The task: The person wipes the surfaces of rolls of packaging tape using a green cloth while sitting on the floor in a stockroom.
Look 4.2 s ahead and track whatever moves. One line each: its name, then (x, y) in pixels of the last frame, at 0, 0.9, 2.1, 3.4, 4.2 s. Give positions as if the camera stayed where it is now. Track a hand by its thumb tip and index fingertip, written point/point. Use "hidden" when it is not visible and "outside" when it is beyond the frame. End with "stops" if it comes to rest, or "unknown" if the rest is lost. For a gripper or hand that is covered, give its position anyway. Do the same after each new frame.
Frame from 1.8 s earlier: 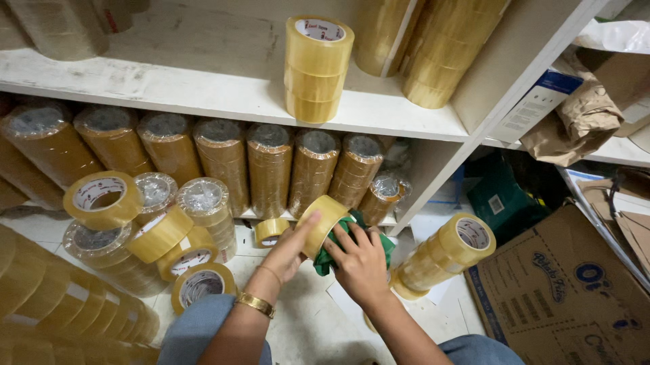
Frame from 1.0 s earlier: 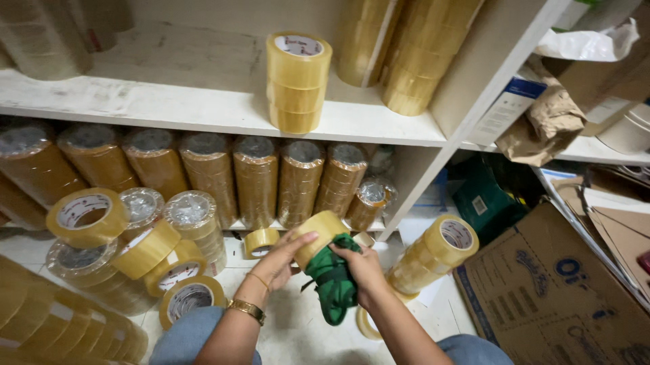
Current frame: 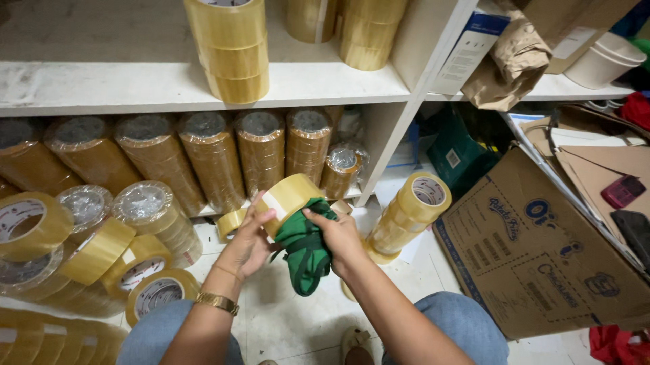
green cloth: (306, 246) (303, 254) (331, 206) (300, 207) (343, 219)
clear yellowish tape roll: (289, 203) (283, 210) (263, 209) (274, 229) (280, 232)
left hand: (278, 217)/(267, 197) (275, 214)/(276, 201) (251, 196)/(257, 206) (254, 213)/(269, 234) (255, 221)/(269, 218)
right hand: (299, 212)/(304, 219) (294, 217)/(297, 220) (331, 209)/(339, 190) (307, 247)/(296, 201) (332, 217)/(336, 208)

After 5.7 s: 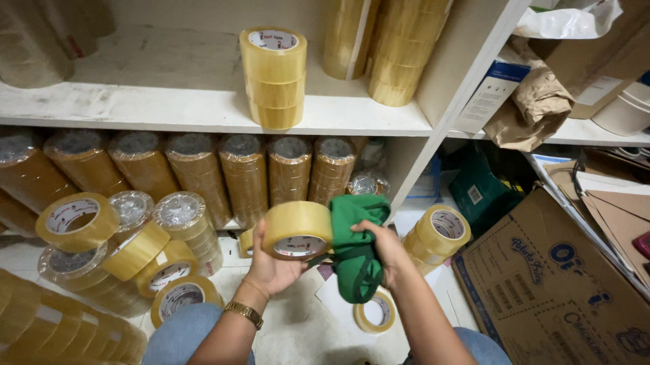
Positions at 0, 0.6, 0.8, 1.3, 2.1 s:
green cloth: (356, 243) (354, 227) (344, 229) (343, 247) (351, 244)
clear yellowish tape roll: (298, 231) (314, 237) (324, 254) (301, 227) (311, 236)
left hand: (265, 223)/(310, 227) (328, 278)/(299, 210) (334, 298)/(320, 219) (323, 268)/(281, 204) (324, 281)/(297, 211)
right hand: (348, 235)/(350, 234) (350, 240)/(360, 220) (341, 241)/(350, 225) (339, 259)/(346, 244) (344, 259)/(353, 246)

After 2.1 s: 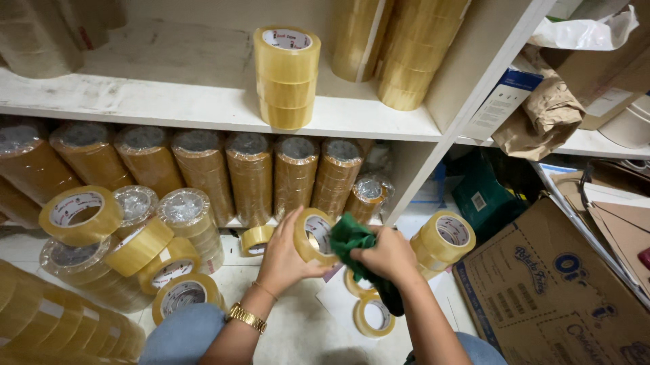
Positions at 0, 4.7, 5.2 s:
clear yellowish tape roll: (316, 237) (302, 34) (307, 34)
clear yellowish tape roll: (287, 54) (298, 69) (300, 68)
clear yellowish tape roll: (286, 93) (291, 85) (303, 85)
left hand: (328, 282)/(303, 212) (322, 106)/(265, 81) (322, 90)/(270, 70)

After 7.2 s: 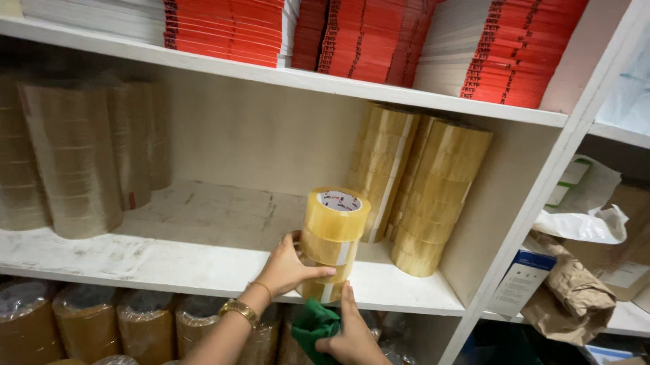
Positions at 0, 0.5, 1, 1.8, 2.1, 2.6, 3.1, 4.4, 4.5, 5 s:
green cloth: (315, 327) (309, 332) (320, 331) (319, 338) (320, 338) (325, 332) (324, 333) (294, 342) (294, 341) (311, 320)
clear yellowish tape roll: (337, 213) (330, 213) (336, 214) (334, 212) (334, 212) (336, 210) (338, 211) (328, 211) stops
left hand: (338, 276)/(296, 240) (333, 267)/(308, 238) (339, 269)/(313, 235) (327, 260)/(313, 233) (321, 258)/(315, 231) (330, 268)/(319, 236) (336, 277)/(322, 237) (337, 275)/(294, 241) (337, 275)/(295, 240) (336, 237)/(281, 200)
right hand: (320, 353)/(350, 290) (314, 363)/(335, 281) (329, 352)/(348, 281) (329, 357)/(345, 285) (330, 357)/(347, 284) (333, 350)/(346, 291) (332, 350)/(345, 291) outside/(303, 324) outside/(301, 325) (321, 347)/(314, 296)

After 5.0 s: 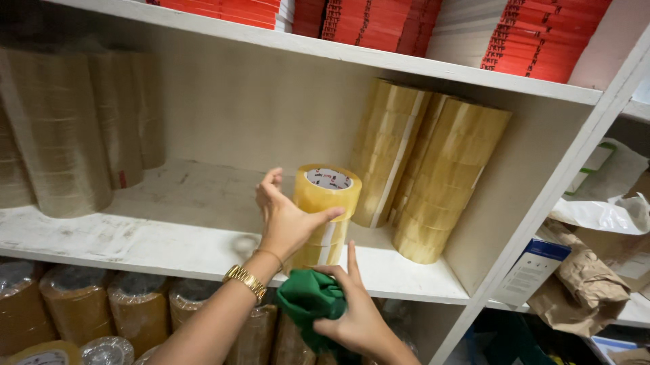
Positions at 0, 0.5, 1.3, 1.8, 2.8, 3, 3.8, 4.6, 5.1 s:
green cloth: (310, 304) (304, 312) (305, 314) (304, 315) (294, 320) (299, 320) (296, 325) (301, 323) (336, 357)
left hand: (338, 220)/(281, 181) (289, 193)/(268, 177) (317, 200)/(302, 181) (315, 201)/(306, 183) (329, 239)/(302, 204) (326, 249)/(302, 213) (322, 253)/(300, 222) (327, 256)/(282, 213) (328, 268)/(300, 234)
right hand: (320, 331)/(314, 280) (314, 335)/(305, 284) (315, 335)/(304, 288) (314, 336)/(303, 291) (300, 348)/(296, 298) (306, 352)/(305, 299) (305, 353)/(302, 307) (308, 355)/(305, 305) outside/(340, 352)

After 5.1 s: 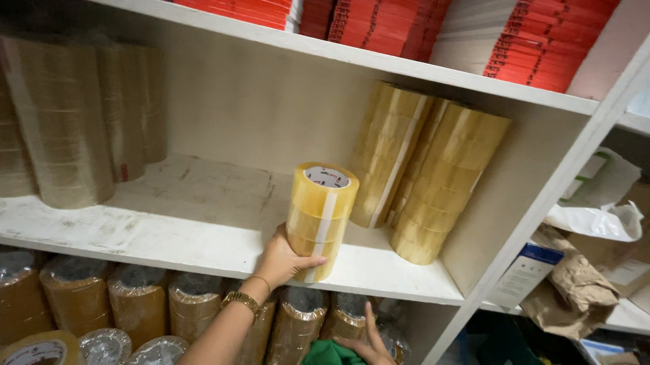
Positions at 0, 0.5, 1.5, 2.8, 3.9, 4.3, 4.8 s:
green cloth: (330, 354) outside outside outside outside outside outside
clear yellowish tape roll: (324, 190) (362, 195) hidden hidden hidden hidden hidden
clear yellowish tape roll: (318, 222) (352, 228) (354, 233) (354, 233) (354, 233) hidden hidden
clear yellowish tape roll: (313, 246) (346, 249) stops
clear yellowish tape roll: (311, 270) (341, 267) stops
left hand: (326, 267)/(299, 232) (362, 270)/(331, 237) outside outside outside outside outside
right hand: outside/(334, 349) outside outside outside outside outside outside

